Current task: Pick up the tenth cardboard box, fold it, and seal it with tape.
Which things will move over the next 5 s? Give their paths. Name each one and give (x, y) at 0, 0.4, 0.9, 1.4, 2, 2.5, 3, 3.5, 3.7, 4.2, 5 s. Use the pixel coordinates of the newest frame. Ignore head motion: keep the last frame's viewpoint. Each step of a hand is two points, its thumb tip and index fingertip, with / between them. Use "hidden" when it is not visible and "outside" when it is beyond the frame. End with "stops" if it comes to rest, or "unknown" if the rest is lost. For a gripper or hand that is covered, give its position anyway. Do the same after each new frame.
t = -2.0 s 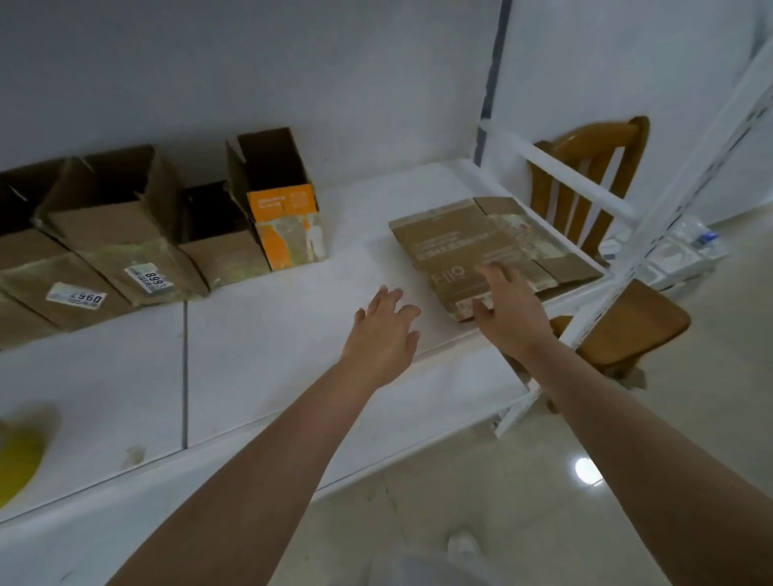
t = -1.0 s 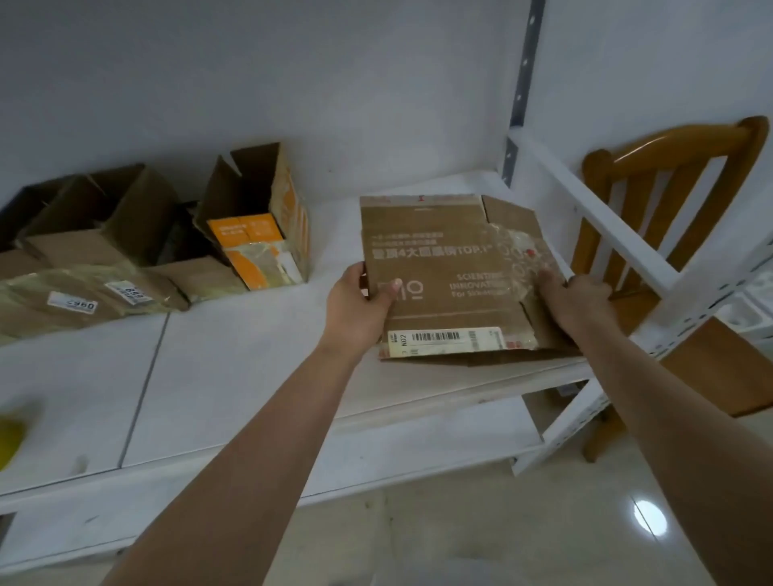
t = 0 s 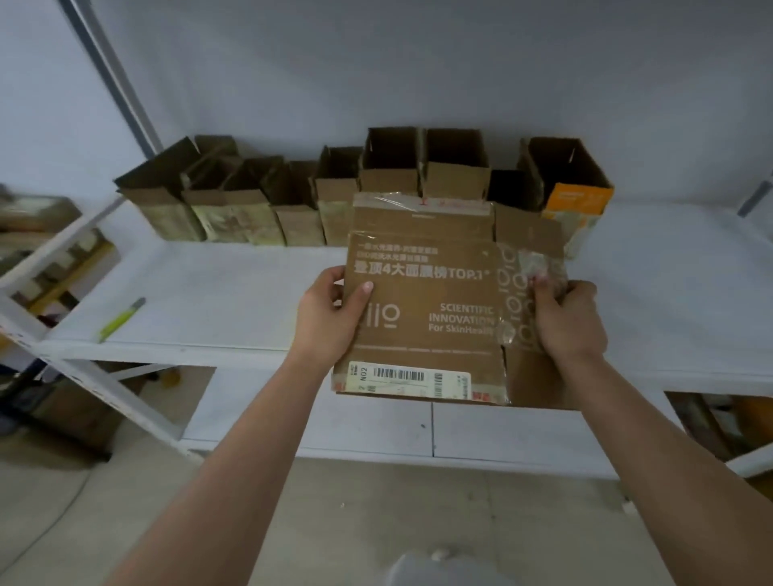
brown printed cardboard box: (453, 302) (336, 231) (182, 208) (159, 240) (150, 242) (142, 243) (149, 249) (164, 254) (153, 250) (135, 250) (135, 250)
yellow tape roll: (343, 321) (343, 321) (343, 321) (343, 321) (343, 321) (343, 321) (343, 321) (343, 315) (312, 266) (95, 183) (127, 181)
left hand: (365, 281)/(354, 271) (251, 224)/(243, 217) (90, 181)/(125, 198) (102, 212)/(126, 216) (125, 211)/(127, 197) (103, 199)/(135, 200) (138, 201)/(158, 187) (147, 204)/(176, 201) (144, 202)/(167, 191) (34, 149)/(118, 156) (80, 164)/(115, 168)
right hand: (543, 272)/(565, 291) (415, 192)/(446, 199) (263, 185)/(301, 186) (248, 212)/(223, 218) (217, 218)/(208, 183) (228, 186)/(224, 202) (217, 207)/(212, 196) (315, 328)/(334, 318) (287, 260)/(297, 264) (38, 147)/(86, 175) (61, 126)/(126, 163)

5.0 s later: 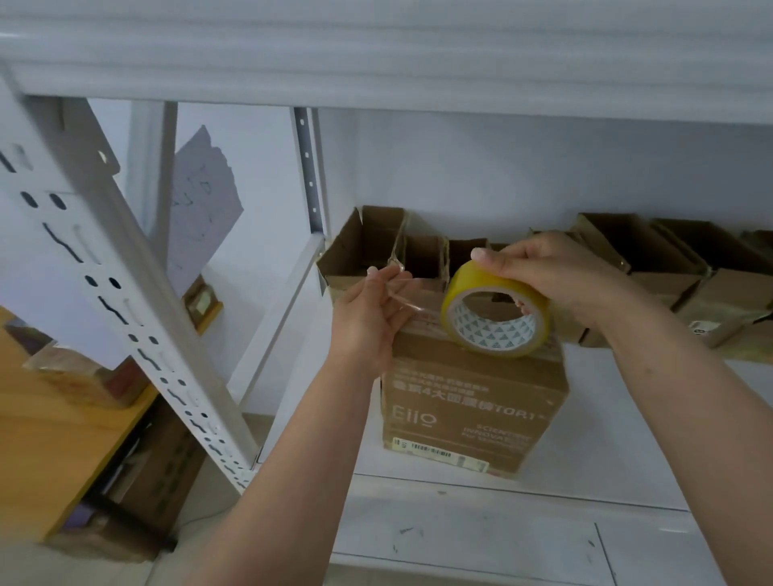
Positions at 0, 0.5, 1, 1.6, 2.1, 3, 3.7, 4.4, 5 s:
yellow tape roll: (495, 311) (469, 304) (465, 303) (476, 300) (622, 379) (612, 395) (612, 397) (624, 404) (678, 438)
yellow utility knife: (344, 440) (344, 440) (344, 440) (344, 440) (344, 440) (344, 440) (332, 368) (565, 316) (596, 357)
left hand: (376, 270)/(401, 271) (373, 296)/(391, 303) (386, 358)/(415, 361) (455, 340)/(437, 282) (453, 339)/(429, 281) (377, 298)/(380, 283) (329, 368)/(325, 373) (558, 299)/(549, 341) (571, 344)/(545, 363)
right hand: (471, 254)/(472, 281) (451, 242)/(475, 285) (451, 237)/(451, 274) (499, 263)/(484, 310) (542, 321)/(575, 346) (542, 329)/(555, 344) (541, 329)/(553, 341) (609, 363)/(586, 352) (605, 364)/(598, 374)

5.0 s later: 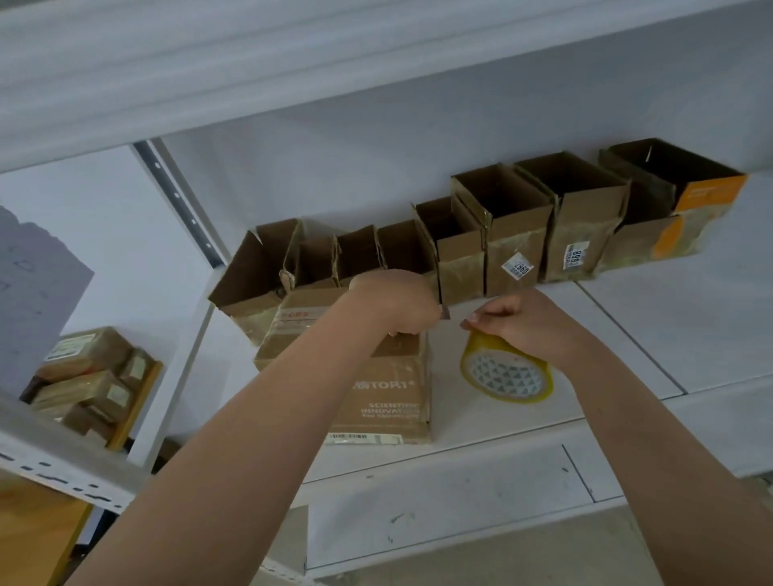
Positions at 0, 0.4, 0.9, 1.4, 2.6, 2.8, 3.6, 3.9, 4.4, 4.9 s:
brown printed cardboard box: (362, 366) (362, 366) (356, 367) (352, 363) (339, 357) stops
yellow tape roll: (507, 364) (504, 378) (519, 378) (502, 369) (466, 375) (448, 373) (432, 392) (429, 391) (443, 397) (467, 390)
yellow utility knife: (435, 313) (407, 277) (418, 297) (361, 353) (201, 367) (198, 366) (269, 393) (233, 283) (336, 287) (408, 325)
left hand: (428, 306)/(408, 331) (431, 276)/(409, 309) (424, 321)/(402, 298) (359, 371)/(391, 332) (249, 350)/(249, 380) (242, 350)/(241, 378) (280, 374)/(291, 420) (254, 281)/(279, 320) (347, 285)/(353, 327) (418, 313)/(397, 352)
right hand: (461, 314)/(456, 325) (469, 319)/(462, 332) (494, 314)/(485, 325) (473, 300)/(463, 309) (402, 328)/(424, 335) (389, 329)/(412, 336) (384, 348)/(402, 357) (380, 347)/(397, 356) (404, 357)/(404, 355) (432, 346)/(423, 353)

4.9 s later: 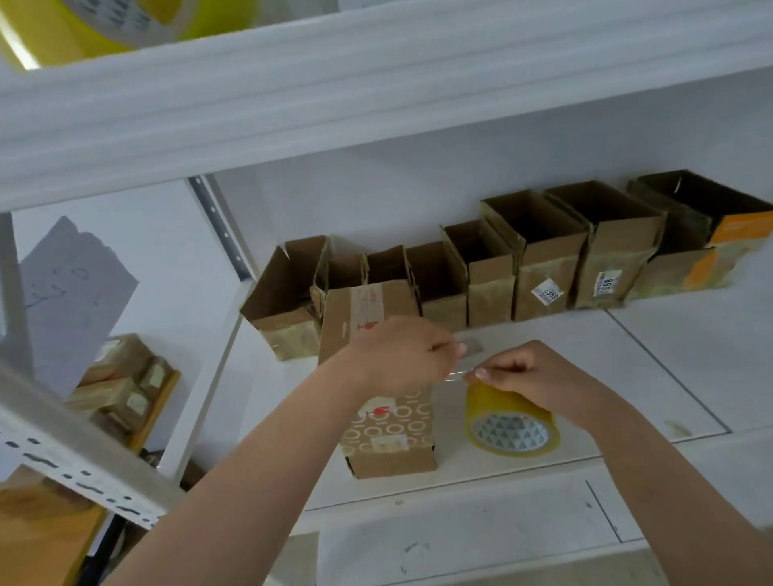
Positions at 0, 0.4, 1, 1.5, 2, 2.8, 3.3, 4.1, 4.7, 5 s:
yellow tape roll: (511, 418) (524, 423) (524, 458) (519, 396) (510, 347) (536, 397) stops
yellow utility knife: (459, 349) (451, 368) (431, 325) (388, 302) (447, 325) (292, 451) (255, 472) stops
left hand: (465, 337)/(443, 376) (452, 360)/(427, 378) (428, 359)/(417, 335) (429, 301)/(414, 316) (490, 335)/(494, 364) (284, 467)/(289, 462) (308, 349)/(322, 328) (347, 396)/(347, 354) (329, 402)/(317, 416) (324, 415)/(315, 415)
right hand: (472, 371)/(463, 377) (473, 367)/(469, 381) (486, 402)/(481, 407) (488, 333)/(481, 335) (490, 297)/(481, 294) (517, 418)/(511, 397) (397, 328)/(391, 314) (392, 400)/(388, 348) (386, 396)/(385, 351) (389, 395)/(386, 352)

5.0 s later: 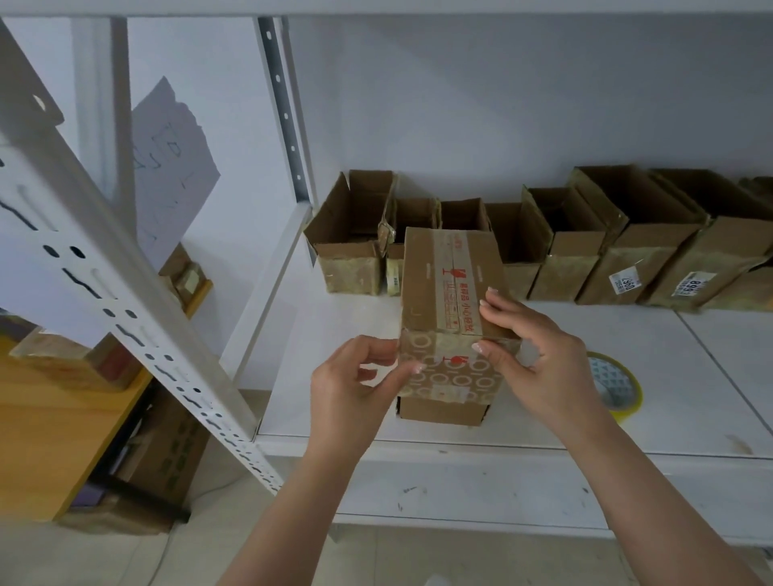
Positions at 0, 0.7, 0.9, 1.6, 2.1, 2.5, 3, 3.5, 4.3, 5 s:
brown printed cardboard box: (453, 326) (453, 326) (453, 326) (453, 326) (453, 326) (453, 326) (453, 326) (443, 323) (484, 342) (461, 330)
left hand: (416, 354)/(399, 351) (416, 323)/(409, 284) (460, 329)/(417, 267) (476, 343)/(458, 294) (474, 343)/(458, 294) (472, 342)/(457, 291) (467, 335)/(460, 291) (522, 271)/(428, 221) (453, 335)/(541, 310) (491, 355)/(497, 290)
right hand: (475, 348)/(480, 304) (476, 345)/(479, 303) (478, 347)/(478, 301) (519, 347)/(524, 370) (500, 345)/(525, 353) (503, 328)/(531, 352) (497, 320)/(477, 288) (572, 299)/(552, 273) (582, 270)/(539, 288) (580, 354)/(584, 343)

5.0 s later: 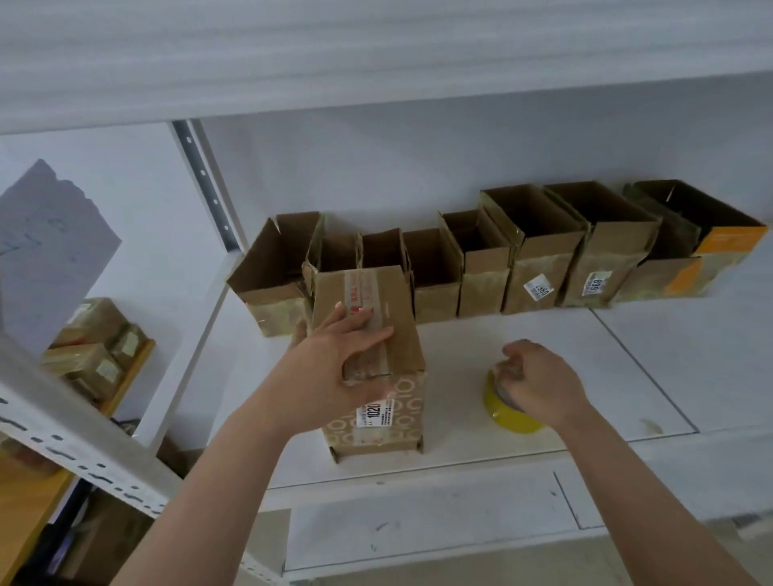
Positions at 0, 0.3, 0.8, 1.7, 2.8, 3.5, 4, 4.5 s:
yellow tape roll: (522, 399) (526, 394) (465, 329) (518, 400) (461, 410) stops
yellow utility knife: (267, 434) (267, 434) (267, 434) (267, 434) hidden (274, 436) (264, 412) (413, 313)
left hand: (393, 381)/(395, 318) (420, 354)/(423, 315) (404, 276)/(400, 320) (279, 355)/(267, 391) (298, 362)/(301, 403) (285, 427)/(258, 422) (257, 417)/(257, 424) (418, 305)/(417, 343)
right hand: (494, 364)/(499, 353) (518, 414)/(514, 404) (450, 354)/(465, 355) (456, 350)/(465, 362) (425, 363)/(433, 379) (428, 364)/(436, 379) (430, 361)/(438, 374) (448, 366)/(437, 364)

